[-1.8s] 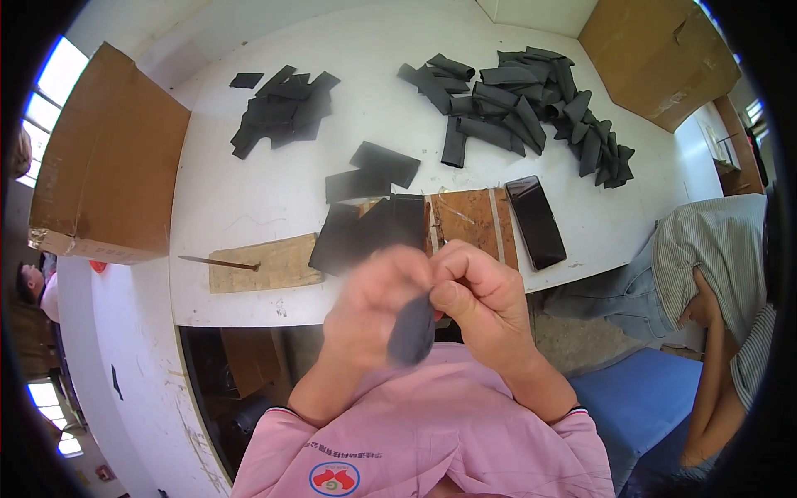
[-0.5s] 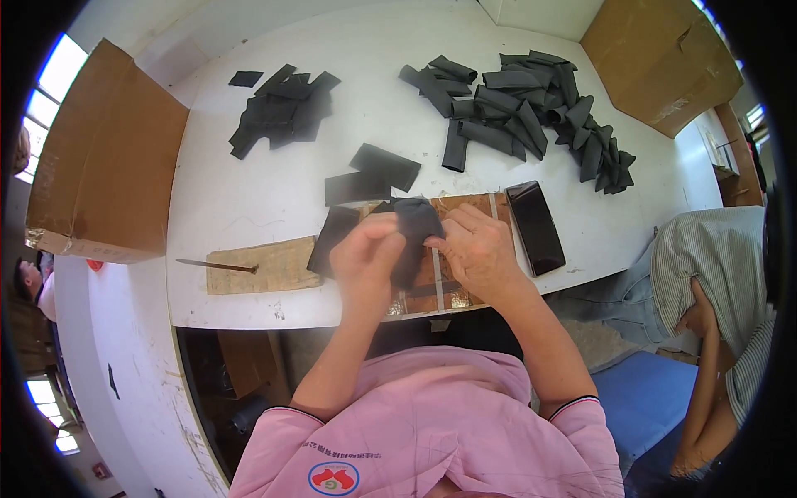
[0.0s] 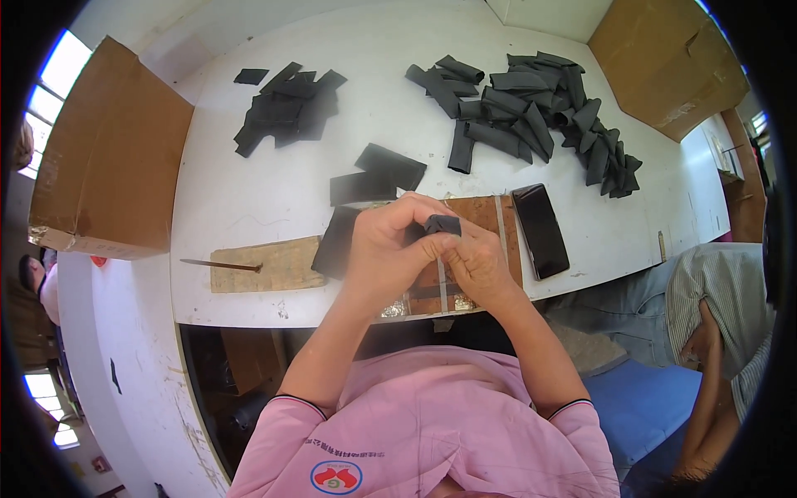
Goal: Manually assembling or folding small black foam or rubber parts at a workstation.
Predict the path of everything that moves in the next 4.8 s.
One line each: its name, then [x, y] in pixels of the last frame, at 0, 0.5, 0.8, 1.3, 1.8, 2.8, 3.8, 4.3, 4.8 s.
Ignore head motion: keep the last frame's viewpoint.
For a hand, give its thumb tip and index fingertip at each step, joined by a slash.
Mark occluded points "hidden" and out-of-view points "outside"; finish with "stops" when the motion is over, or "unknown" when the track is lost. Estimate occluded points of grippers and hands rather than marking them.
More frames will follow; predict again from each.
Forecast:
black fabric sleeve: [438, 227] [443, 236] [440, 238] [440, 239] [420, 241] [558, 120] stops
black fabric sleeve: [392, 167] [392, 167] [392, 167] [392, 167] [392, 167] [365, 141] [518, 281] [496, 269] [460, 264]
left hand: [457, 246]/[453, 230] [457, 252]/[468, 243] [446, 244]/[455, 224] [433, 239]/[441, 213] [396, 229]/[402, 210] [344, 163]/[349, 158] [471, 306]/[470, 284] [467, 289]/[465, 284] [439, 283]/[440, 279]
right hand: [438, 247]/[443, 243] [438, 253]/[437, 237] [443, 251]/[442, 236] [440, 250]/[441, 240] [427, 259]/[446, 256] [445, 291]/[434, 307] [500, 285]/[490, 280] [493, 276]/[481, 276] [455, 291]/[463, 282]

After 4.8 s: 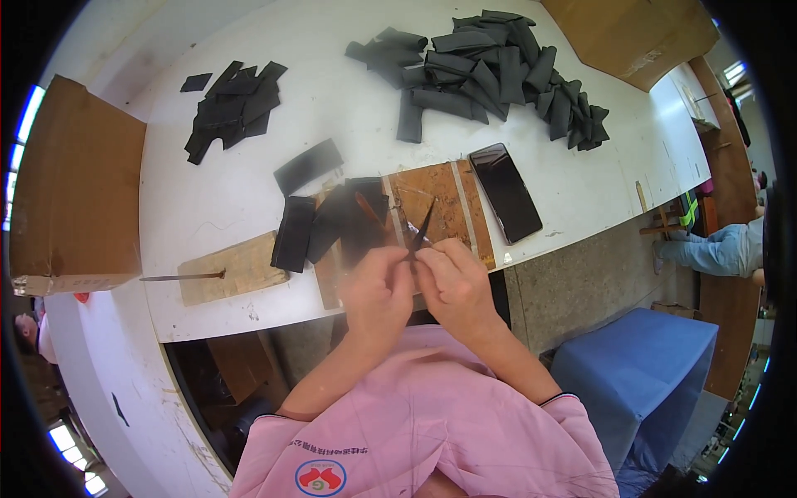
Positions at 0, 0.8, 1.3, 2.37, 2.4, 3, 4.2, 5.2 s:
black fabric sleeve: [420, 237] [418, 293] [390, 253] [388, 216] [389, 215] [375, 211] [401, 221] [387, 222]
left hand: [399, 260]/[399, 256] [410, 313]/[411, 264] [375, 265]/[363, 253] [369, 227]/[354, 184] [365, 224]/[352, 185] [364, 223]/[362, 201] [397, 219]/[399, 202] [358, 210]/[384, 195]
right hand: [417, 266]/[423, 255] [416, 266]/[417, 275] [407, 253]/[414, 256] [386, 195]/[390, 213] [389, 194]/[390, 213] [380, 231]/[399, 223] [387, 232]/[387, 219] [386, 240]/[386, 224]

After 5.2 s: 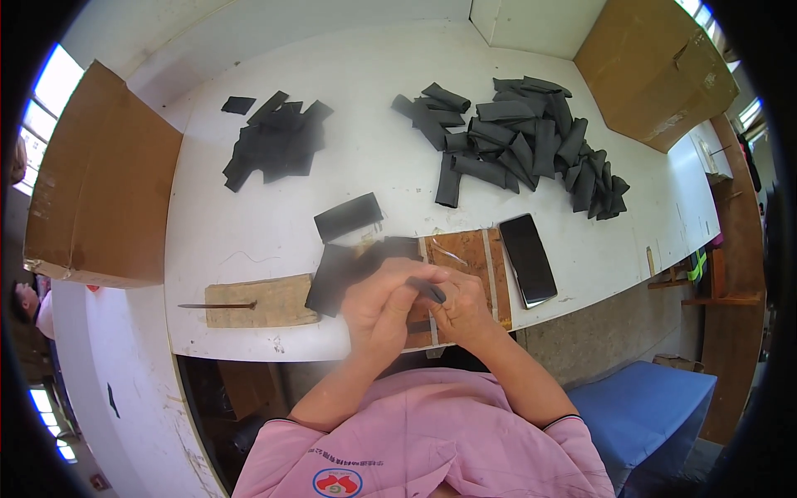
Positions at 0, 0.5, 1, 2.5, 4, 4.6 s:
black fabric sleeve: [427, 290] [423, 292] [429, 290] [404, 278] hidden hidden
black fabric sleeve: [347, 217] [347, 217] [347, 217] [347, 217] [492, 301] [479, 301]
left hand: [410, 286]/[433, 273] [433, 293]/[435, 276] [395, 278]/[405, 270] [374, 252]/[377, 247] [454, 359]/[451, 337] [448, 355]/[446, 338]
right hand: [420, 301]/[422, 288] [420, 301]/[424, 289] [424, 303]/[427, 287] [414, 295]/[439, 292] [481, 311]/[468, 319] [477, 302]/[463, 319]

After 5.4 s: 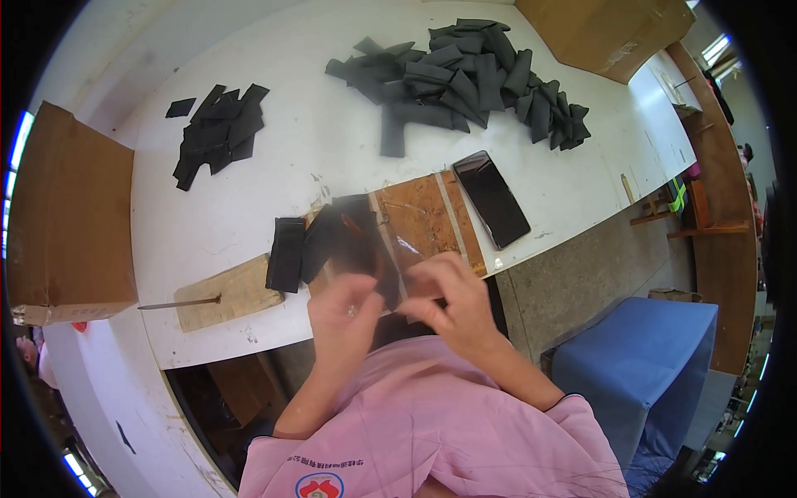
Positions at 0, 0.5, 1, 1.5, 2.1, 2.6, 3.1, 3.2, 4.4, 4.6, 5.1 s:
black fabric sleeve: [389, 284] [393, 280] [394, 278] [371, 286] [347, 224] [354, 231] [328, 232] [353, 233] [342, 240] [343, 202] hidden
left hand: [380, 292]/[373, 286] [383, 287]/[370, 265] [387, 295]/[377, 266] [371, 290]/[360, 274] [320, 214]/[361, 176] [329, 233]/[348, 209] [311, 249]/[307, 239] [343, 238]/[341, 222] [297, 230]/[314, 223] [283, 206]/[293, 205] [276, 232]/[269, 230]
right hand: [406, 292]/[421, 280] [408, 277]/[409, 270] [404, 277]/[405, 287] [390, 287]/[397, 283] [374, 197]/[382, 218] [369, 222]/[376, 234] [360, 250]/[381, 229] [368, 249]/[389, 238] [361, 261]/[385, 253] [357, 254]/[388, 248] [378, 281]/[386, 296]

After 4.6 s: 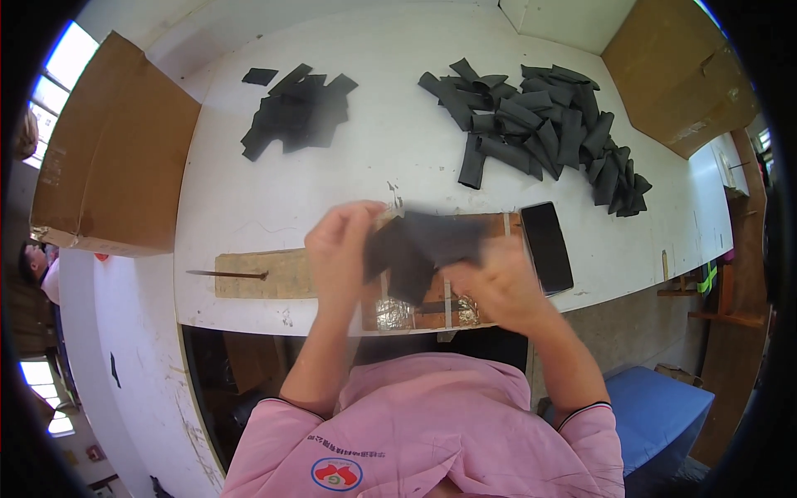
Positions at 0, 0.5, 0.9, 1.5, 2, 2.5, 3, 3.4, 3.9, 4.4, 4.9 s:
black fabric sleeve: [349, 250] [351, 249] [359, 255] [306, 218] [424, 321] [432, 311] [466, 299] [466, 309] [449, 317] [466, 311] [458, 313]
left hand: [367, 213]/[374, 212] [338, 226]/[331, 222] [347, 225]/[342, 219] [302, 235]/[298, 228] [430, 311]/[428, 296] [455, 311]/[448, 289] [440, 318]/[442, 311] [445, 299]/[447, 308] [425, 308]/[426, 312] [438, 307]/[439, 305] [438, 308]/[438, 306]
right hand: [437, 282]/[462, 282] [436, 303]/[435, 317] [414, 322]/[424, 329] [419, 339]/[428, 331] [419, 350]/[446, 295] [452, 333]/[449, 311] [482, 319]/[485, 308] [483, 319]/[486, 313] [465, 338]/[466, 322] [483, 324]/[485, 311] [462, 331]/[470, 313]

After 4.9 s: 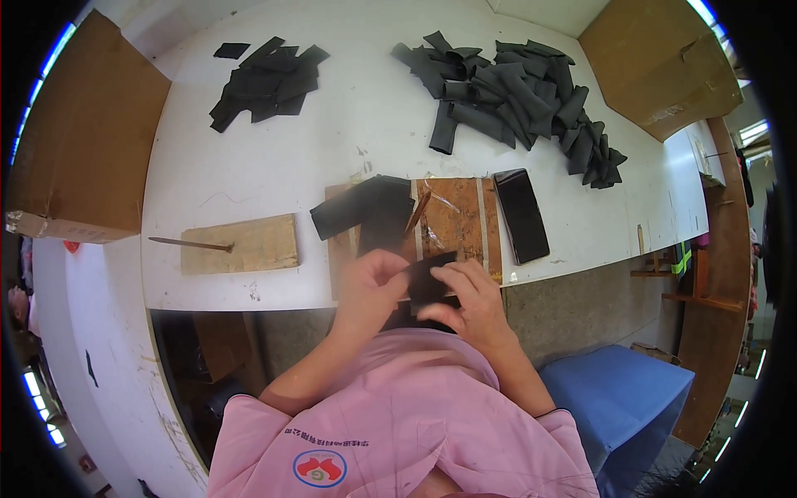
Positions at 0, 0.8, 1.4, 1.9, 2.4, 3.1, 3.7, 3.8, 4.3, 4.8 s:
black fabric sleeve: [430, 278] [431, 243] [421, 320] [428, 253] [420, 212] [422, 206] [430, 226] [428, 217] [434, 215] [397, 222]
left hand: [408, 274]/[409, 272] [414, 283]/[411, 264] [420, 327]/[443, 282] [398, 247]/[415, 218] [410, 220]/[416, 194] [434, 224]/[430, 202] [434, 234]/[445, 209] [436, 226]/[448, 204] [445, 212]/[445, 200] [369, 206]/[374, 194]
right hand: [435, 297]/[442, 277] [427, 279]/[427, 277] [436, 278]/[434, 283] [446, 217]/[453, 226] [423, 198]/[424, 216] [422, 231]/[430, 226] [417, 235]/[423, 226] [417, 232]/[421, 225] [417, 230]/[418, 221] [405, 237]/[422, 235]

